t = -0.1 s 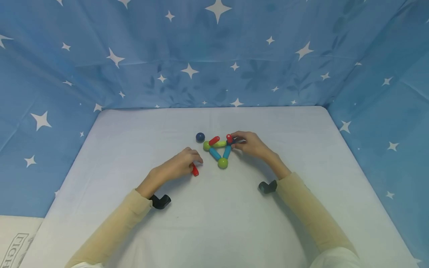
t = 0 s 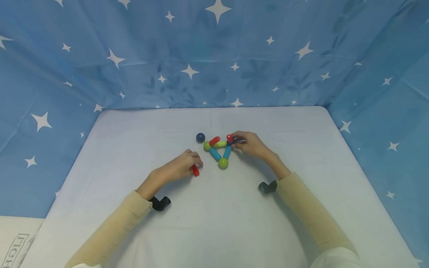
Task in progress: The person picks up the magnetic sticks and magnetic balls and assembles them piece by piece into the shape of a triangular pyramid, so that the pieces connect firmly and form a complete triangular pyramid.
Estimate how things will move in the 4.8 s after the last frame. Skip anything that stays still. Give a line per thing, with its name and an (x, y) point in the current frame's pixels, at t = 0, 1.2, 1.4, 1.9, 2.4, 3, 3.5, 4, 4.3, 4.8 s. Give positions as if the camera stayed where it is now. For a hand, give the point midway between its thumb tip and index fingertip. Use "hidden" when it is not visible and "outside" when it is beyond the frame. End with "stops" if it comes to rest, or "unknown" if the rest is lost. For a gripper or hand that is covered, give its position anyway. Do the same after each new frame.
red magnetic stick: (194, 170) (218, 152) stops
left hand: (199, 168) (223, 156) (226, 152) (226, 151) (226, 152) (225, 151) (214, 144) (206, 135) stops

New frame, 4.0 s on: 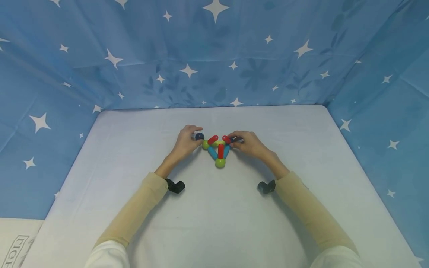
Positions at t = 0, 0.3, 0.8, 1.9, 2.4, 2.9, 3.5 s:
dark blue magnetic ball: (200, 137) (200, 138) (198, 136) (219, 132) (220, 136) (220, 137) (219, 140)
left hand: (205, 135) (205, 137) (204, 136) (222, 133) (224, 137) (225, 139) (226, 141)

